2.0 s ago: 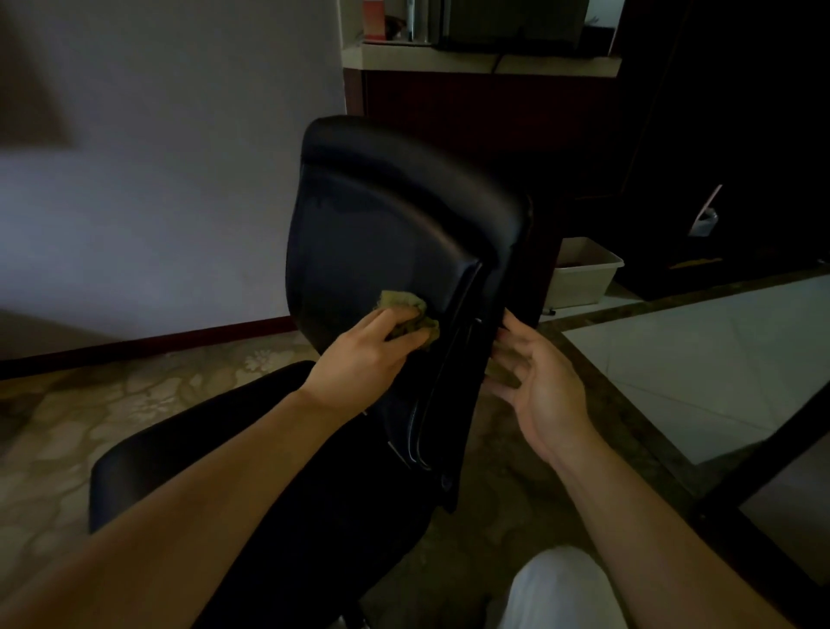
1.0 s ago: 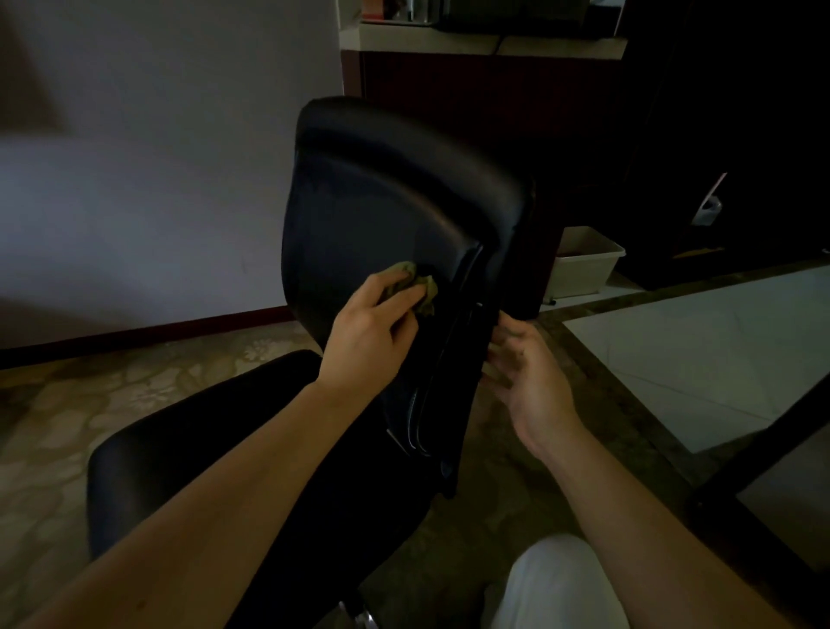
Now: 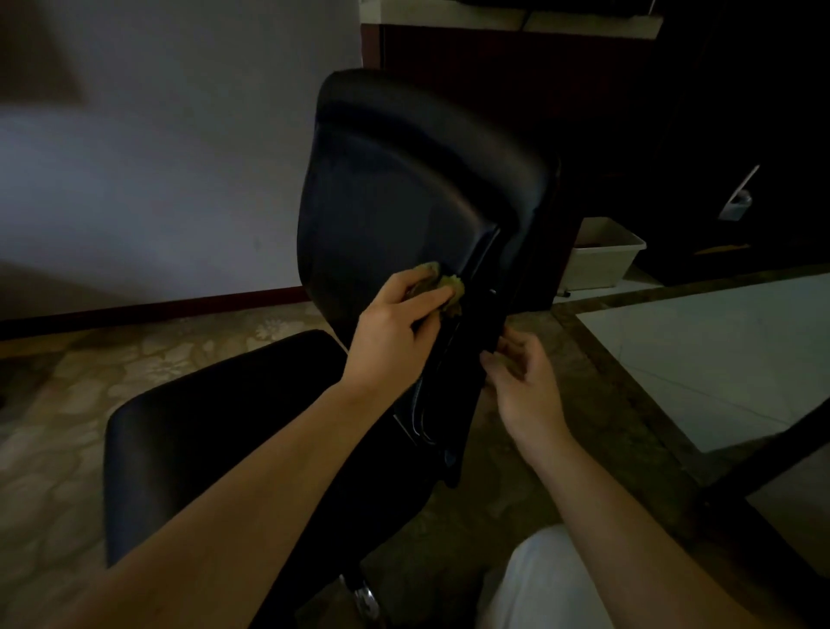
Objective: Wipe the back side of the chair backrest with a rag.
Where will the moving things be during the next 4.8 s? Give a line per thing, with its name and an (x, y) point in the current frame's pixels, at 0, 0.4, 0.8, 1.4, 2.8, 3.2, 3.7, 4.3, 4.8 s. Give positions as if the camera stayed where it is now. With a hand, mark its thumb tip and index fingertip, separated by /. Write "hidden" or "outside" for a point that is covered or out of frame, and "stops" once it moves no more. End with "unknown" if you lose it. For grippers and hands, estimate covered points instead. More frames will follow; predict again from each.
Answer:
green rag: (436, 288) (414, 340) (421, 303) (427, 295) (422, 295) (415, 317) (411, 326) (401, 334) (401, 356)
black leather swivel chair: (379, 333) (382, 334) (382, 337) (378, 340) (371, 335) (370, 355) (375, 356) (368, 353) (365, 352)
left hand: (432, 314)/(444, 284) (413, 368)/(428, 345) (411, 326)/(414, 279) (439, 309)/(419, 271) (430, 328)/(445, 292) (424, 344)/(441, 317) (407, 353)/(425, 325) (394, 359)/(409, 335) (404, 390)/(416, 359)
right hand: (482, 348)/(491, 326) (486, 348)/(488, 332) (482, 355)/(485, 335) (482, 363)/(488, 343) (482, 366)/(486, 349) (480, 374)/(485, 358) (507, 382)/(485, 368) (463, 392)/(481, 378) (468, 394)/(482, 379)

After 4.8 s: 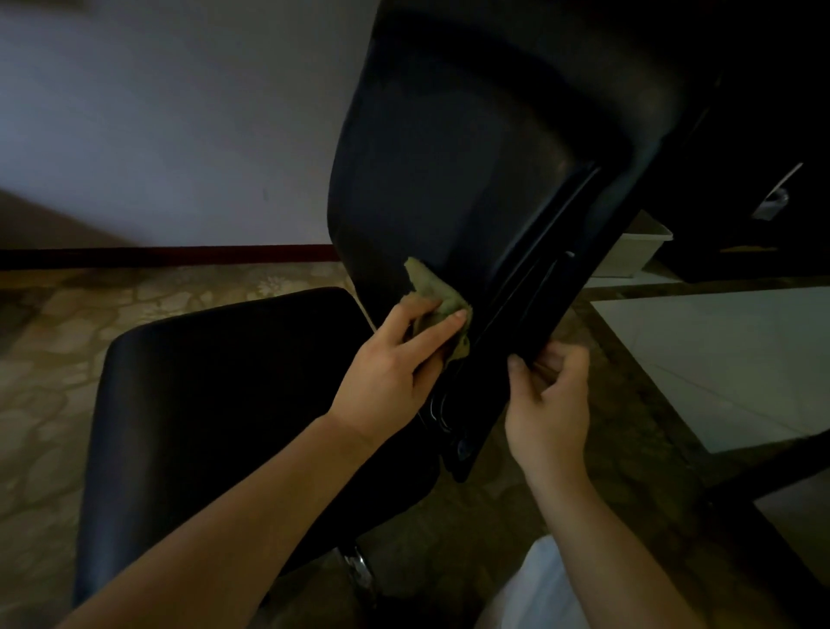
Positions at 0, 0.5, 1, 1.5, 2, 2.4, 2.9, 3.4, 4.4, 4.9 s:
green rag: (440, 306) (445, 297) (434, 309) (434, 315) (423, 339) (442, 310) (409, 370) (423, 351) (414, 372) (392, 409)
black leather swivel chair: (396, 298) (394, 301) (390, 300) (389, 303) (391, 304) (391, 310) (392, 317) (398, 327) (394, 335) (394, 338)
left hand: (440, 346)/(457, 311) (439, 343)/(462, 312) (446, 354)/(463, 317) (448, 353)/(456, 317) (432, 375)/(442, 351) (454, 352)/(463, 318) (424, 408)/(430, 377) (438, 391)/(439, 356) (432, 400)/(426, 364) (409, 438)/(411, 407)
right hand: (513, 358)/(534, 342) (510, 362)/(533, 348) (509, 360)/(533, 345) (511, 360)/(532, 345) (511, 359)/(532, 345) (506, 377)/(527, 364) (505, 384)/(526, 371) (500, 408)/(520, 387) (563, 435)/(513, 398) (569, 435)/(514, 402)

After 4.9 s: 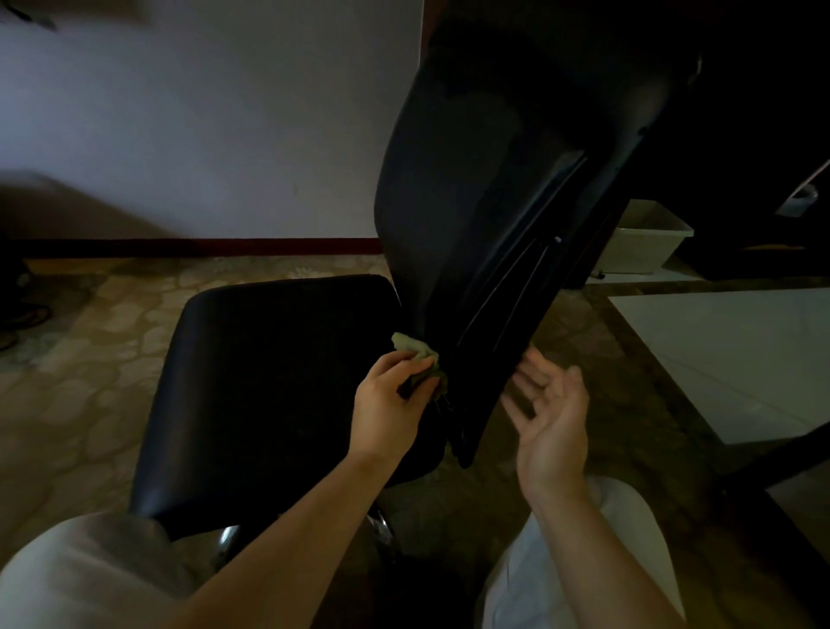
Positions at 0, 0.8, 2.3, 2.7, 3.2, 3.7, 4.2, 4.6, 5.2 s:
green rag: (418, 357) (428, 348) (419, 365) (422, 395) (427, 411) (438, 432) (404, 415) (481, 228) (496, 239)
black leather swivel chair: (421, 292) (421, 293) (412, 299) (414, 299) (414, 302) (413, 304) (414, 303) (427, 292) (439, 289)
left hand: (431, 382)/(433, 356) (439, 370)/(438, 341) (425, 376)/(421, 347) (428, 402)/(426, 379) (428, 406)/(418, 380) (436, 423)/(427, 404) (404, 398)/(393, 364) (482, 256)/(486, 201) (501, 266)/(506, 230)
right hand: (566, 368)/(522, 348) (508, 357)/(517, 350) (496, 374)/(508, 362) (495, 374)/(505, 369) (492, 379)/(504, 374) (494, 378)/(503, 376) (507, 375)/(518, 347) (535, 311)/(562, 260) (531, 312)/(559, 267)

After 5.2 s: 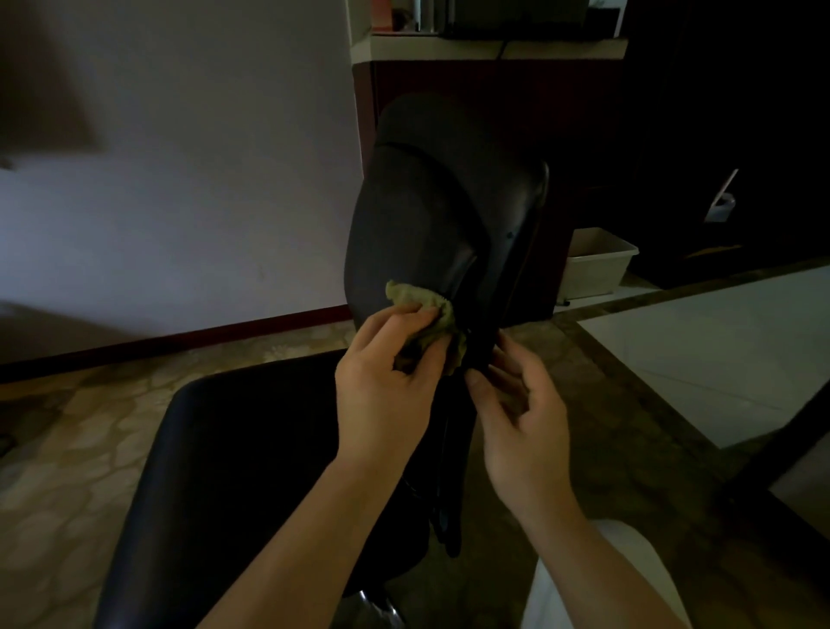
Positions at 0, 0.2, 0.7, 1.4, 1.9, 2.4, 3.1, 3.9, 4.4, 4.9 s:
green rag: (427, 319) (426, 322) (423, 333) (426, 319) (416, 350) (373, 346) (428, 341) (398, 377) (404, 386) (408, 393)
left hand: (437, 341)/(433, 310) (436, 344)/(430, 321) (433, 350)/(426, 319) (443, 338)/(439, 321) (424, 363)/(416, 339) (366, 341)/(358, 328) (447, 363)/(432, 329) (405, 389)/(394, 364) (413, 398)/(409, 386) (413, 405)/(405, 388)
right hand: (473, 377)/(489, 332) (474, 378)/(489, 334) (474, 374)/(488, 331) (476, 374)/(490, 333) (476, 374)/(490, 333) (479, 371)/(490, 330) (476, 377)/(488, 337) (475, 383)/(487, 347) (469, 411)/(479, 379) (465, 445)/(469, 411)

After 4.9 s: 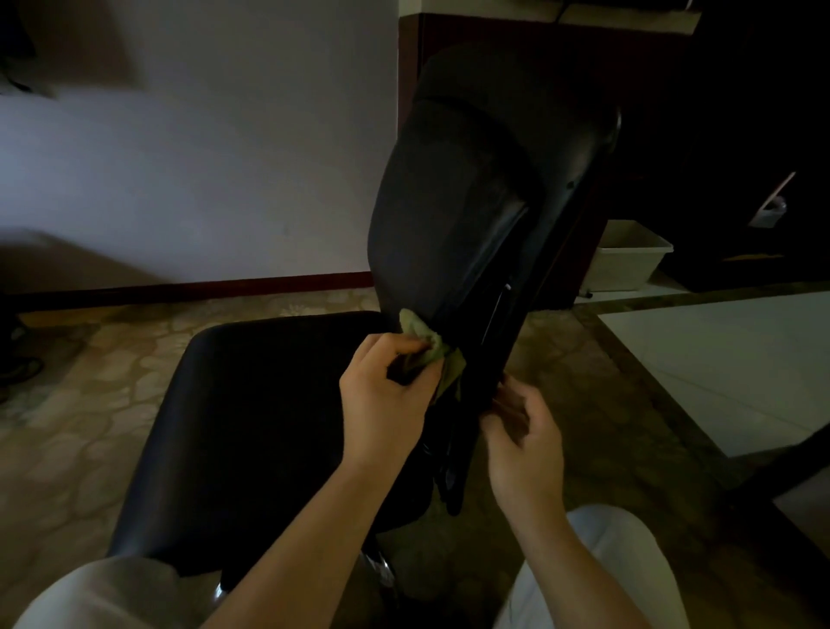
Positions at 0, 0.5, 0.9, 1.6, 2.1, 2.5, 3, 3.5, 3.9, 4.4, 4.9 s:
green rag: (432, 351) (408, 375) (418, 370) (390, 420) (410, 381) (382, 401) (392, 405) (402, 399) (390, 435) (406, 423) (408, 437)
left hand: (436, 364)/(430, 346) (418, 403)/(419, 384) (424, 386)/(414, 364) (402, 435)/(399, 417) (411, 393)/(408, 375) (389, 412)/(381, 395) (405, 427)/(403, 409) (410, 413)/(402, 395) (399, 451)/(402, 438) (403, 424)/(397, 413) (408, 436)/(405, 437)
right hand: (481, 410)/(489, 378) (483, 415)/(493, 379) (489, 415)/(489, 382) (480, 423)/(493, 378) (484, 429)/(488, 384) (483, 426)/(492, 383) (483, 428)/(490, 383) (484, 426)/(491, 385) (480, 425)/(492, 383) stops

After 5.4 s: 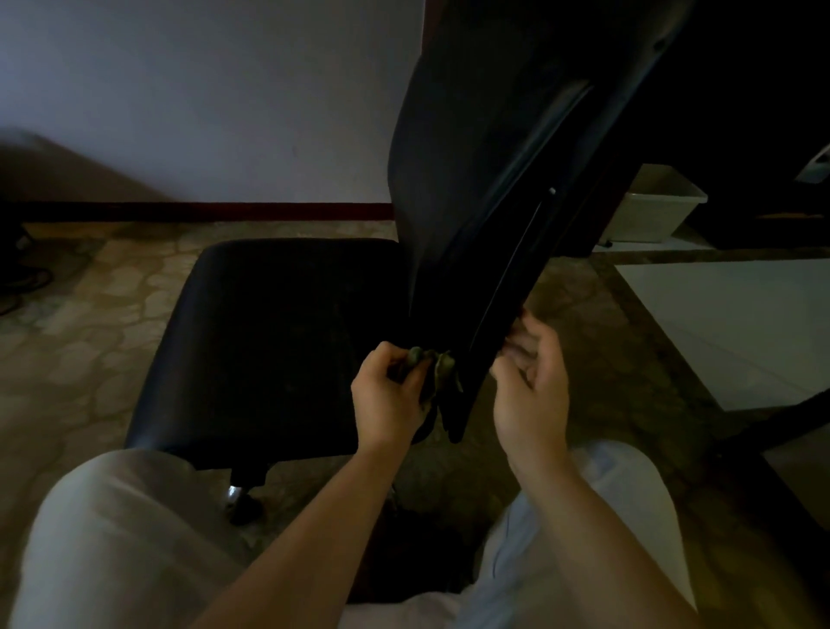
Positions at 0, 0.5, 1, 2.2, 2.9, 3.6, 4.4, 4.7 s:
green rag: (431, 374) (422, 410) (434, 412) (481, 203) (500, 188) (465, 238) (494, 207) (482, 216)
black leather swivel chair: (420, 259) (422, 261) (410, 266) (415, 232) (424, 229) stops
left hand: (420, 364)/(417, 362) (414, 398)/(411, 392) (427, 405)/(427, 397) (495, 247)/(502, 203) (502, 226)/(511, 192) (470, 276)/(478, 245) (496, 257)/(507, 226) (478, 260)/(490, 218)
right hand: (494, 350)/(515, 308) (488, 364)/(505, 316) (474, 364)/(496, 317) (547, 278)/(577, 178) (559, 271)/(587, 177) (554, 274)/(592, 174) (548, 281)/(591, 178) (556, 279)/(592, 179)

